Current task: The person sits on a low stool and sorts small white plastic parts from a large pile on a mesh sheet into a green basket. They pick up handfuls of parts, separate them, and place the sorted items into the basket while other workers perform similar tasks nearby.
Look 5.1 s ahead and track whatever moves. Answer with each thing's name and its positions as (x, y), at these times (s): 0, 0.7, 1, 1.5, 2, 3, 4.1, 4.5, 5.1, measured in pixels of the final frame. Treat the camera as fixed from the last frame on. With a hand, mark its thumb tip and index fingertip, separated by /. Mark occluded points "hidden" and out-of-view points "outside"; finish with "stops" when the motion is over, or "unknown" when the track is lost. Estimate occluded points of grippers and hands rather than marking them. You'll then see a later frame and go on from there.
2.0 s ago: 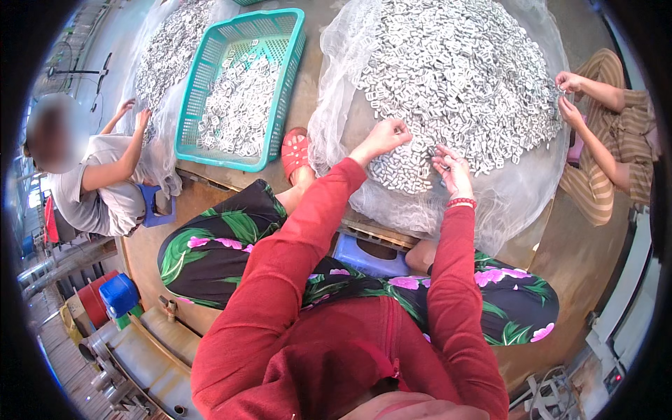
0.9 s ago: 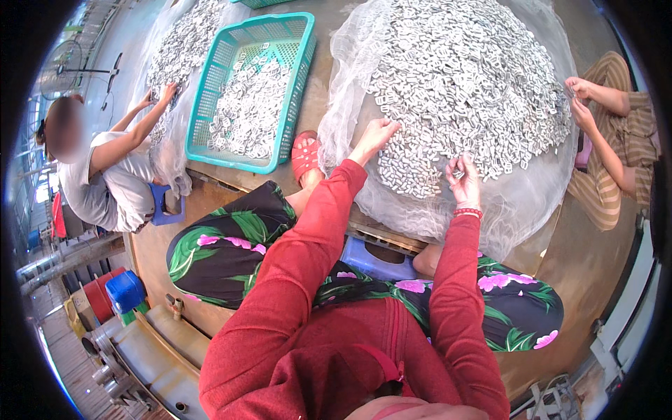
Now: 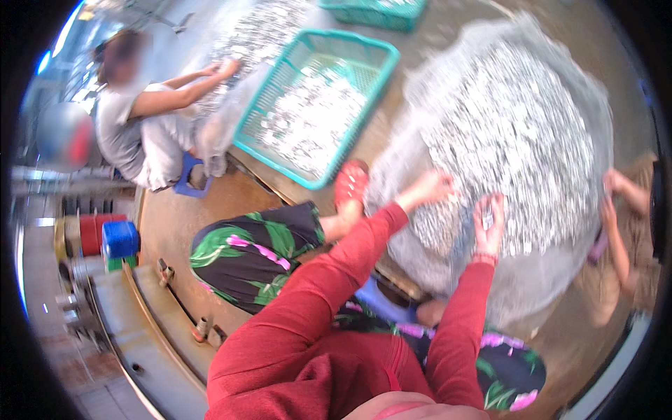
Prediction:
handful of small white parts: (445, 189) (444, 206) (450, 206) (386, 136) hidden hidden hidden hidden hidden
left hand: (453, 191)/(449, 183) (447, 186)/(454, 197) (440, 191)/(454, 183) (366, 123)/(379, 118) (470, 200)/(476, 198) (436, 206)/(440, 201) (475, 213)/(472, 201) (456, 213)/(450, 208) (424, 177)/(422, 173)
right hand: (495, 199)/(496, 193) (482, 197)/(476, 199) (474, 178)/(469, 185) (500, 173)/(493, 164) (522, 221)/(530, 215) (454, 222)/(457, 210) (506, 236)/(528, 231) (469, 225)/(490, 209) (467, 210)/(472, 188)

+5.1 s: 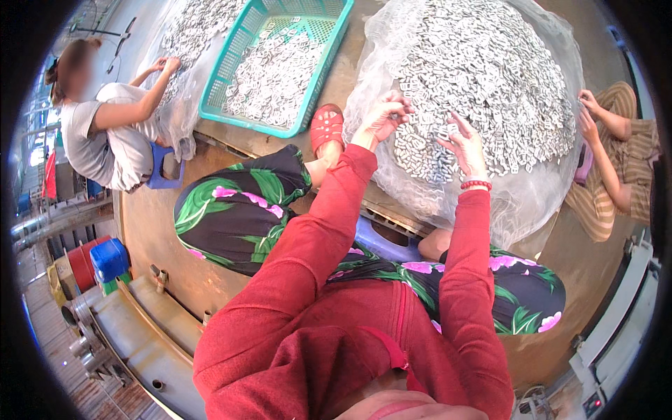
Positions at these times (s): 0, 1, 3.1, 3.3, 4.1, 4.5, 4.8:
handful of small white parts: (396, 112) (419, 112) (433, 106) hidden hidden hidden hidden
left hand: (403, 106)/(400, 103) (425, 101)/(427, 101) (448, 109)/(440, 111) (446, 110)/(440, 106) (421, 88)/(414, 85) (415, 103)/(410, 98) (424, 107)/(422, 95)
right hand: (451, 134)/(452, 114) (464, 131)/(453, 131) (468, 117)/(456, 119) (453, 133)/(456, 116) (437, 86)/(430, 91) (430, 104)/(428, 102) (433, 119)/(430, 109)

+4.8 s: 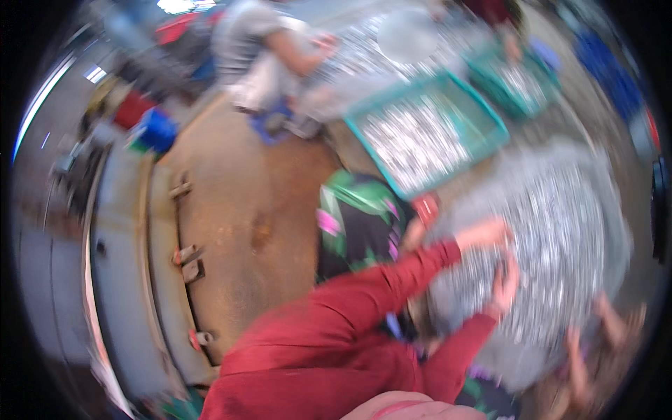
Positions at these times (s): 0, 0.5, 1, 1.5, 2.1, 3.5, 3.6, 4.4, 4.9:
handful of small white parts: hidden (504, 247) (512, 250) (505, 253) (511, 266) (475, 272) (476, 274) (496, 273) (496, 280)
left hand: (493, 243)/(496, 234) (507, 249)/(508, 242) (508, 253)/(514, 246) (506, 254)/(514, 249) (505, 252)/(508, 258) (469, 275)/(478, 262) (470, 275)/(478, 263) (486, 271)/(502, 260) (490, 284)/(517, 274)
right hand: (493, 256)/(495, 248) (516, 256)/(511, 252) (513, 262)/(514, 257) (512, 261)/(511, 255) (525, 270)/(523, 265) (472, 283)/(483, 278) (473, 282)/(482, 277) (498, 277)/(499, 273) (500, 285)/(498, 282)

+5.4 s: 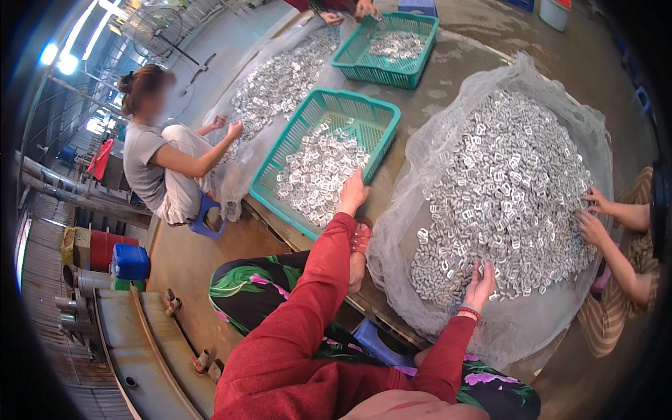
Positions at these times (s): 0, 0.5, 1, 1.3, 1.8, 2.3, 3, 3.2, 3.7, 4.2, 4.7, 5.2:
large green plastic basket: (324, 164) (356, 159) stops
handful of small white parts: hidden hidden hidden hidden hidden (443, 244) hidden hidden hidden (438, 259) (397, 183) hidden
left hand: (368, 187)/(359, 169) (393, 185)/(393, 165) (455, 260)/(464, 251) (440, 253)/(446, 241) (451, 232)/(455, 233) (454, 256)/(449, 247) (436, 257)/(432, 244) (436, 258)/(431, 250) (463, 249)/(460, 241) (446, 251)/(449, 249) (386, 180)/(401, 172) (438, 242)/(441, 230)
right hand: (489, 266)/(489, 262) (488, 262)/(489, 253) (492, 275)/(490, 278) (451, 263)/(461, 260) (484, 271)/(483, 265) (479, 281)/(487, 279) (476, 273)/(475, 273) (457, 273)/(463, 266) (481, 269)/(476, 271) (482, 260)/(480, 251) (497, 248)/(497, 239) (481, 256)/(487, 243)

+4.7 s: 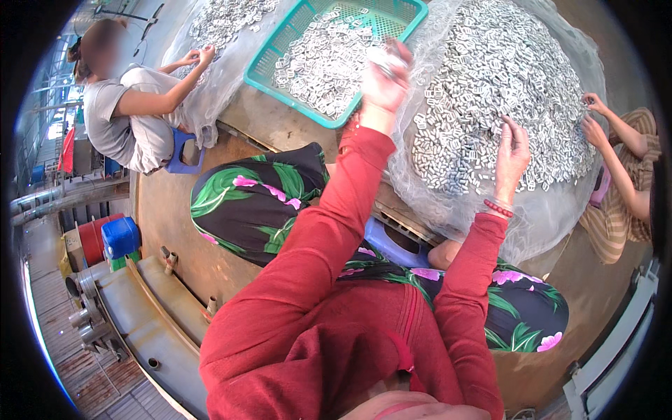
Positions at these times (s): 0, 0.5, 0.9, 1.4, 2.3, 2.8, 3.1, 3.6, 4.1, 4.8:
handful of small white parts: hidden hidden hidden (434, 123) (434, 139) (446, 114) (443, 115) (437, 117) (431, 118) hidden
handful of small white parts: hidden (489, 140) (447, 153) (475, 168) (470, 160) (467, 156) (466, 161) hidden hidden (489, 172)
left hand: (374, 58)/(390, 47) (433, 128)/(435, 116) (425, 127)/(426, 119) (444, 105)/(441, 118) (444, 148)/(434, 143) (456, 108)/(455, 106) (449, 128)/(444, 119) (447, 130)/(443, 117) (442, 105)/(440, 111) (437, 135)/(429, 128)
right hand: (505, 126)/(503, 117) (483, 140)/(487, 127) (446, 150)/(450, 143) (485, 156)/(482, 154) (468, 144)/(458, 156) (463, 156)/(478, 146) (463, 159)/(476, 157) (459, 155)/(458, 152) (451, 158)/(451, 154) (496, 163)/(493, 163)

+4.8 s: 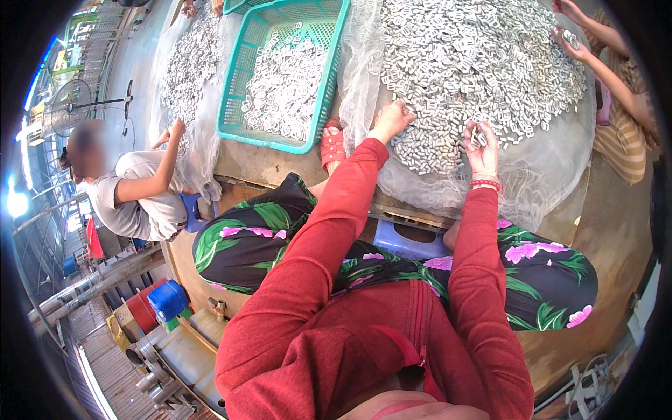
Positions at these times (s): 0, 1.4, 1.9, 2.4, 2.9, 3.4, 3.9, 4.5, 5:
handful of small white parts: hidden (421, 125) (392, 118) (425, 145) hidden hidden hidden hidden hidden
handful of small white parts: (478, 136) (468, 137) (459, 117) (460, 124) (461, 131) (480, 133) (482, 129) (465, 144) (463, 140)
left hand: (415, 117)/(405, 113) (428, 135)/(422, 121) (401, 109)/(399, 106) (437, 140)/(436, 141) (418, 127)/(415, 120) (424, 135)/(420, 127) (424, 136)/(419, 128) (421, 128)/(415, 121) (423, 115)/(422, 119)
right hand: (482, 124)/(479, 125) (465, 119)/(465, 124) (453, 114)/(455, 106) (462, 130)/(466, 128) (454, 131)/(461, 121) (486, 117)/(481, 124) (487, 121)/(479, 119) (461, 126)/(461, 128) (461, 127)/(460, 126)

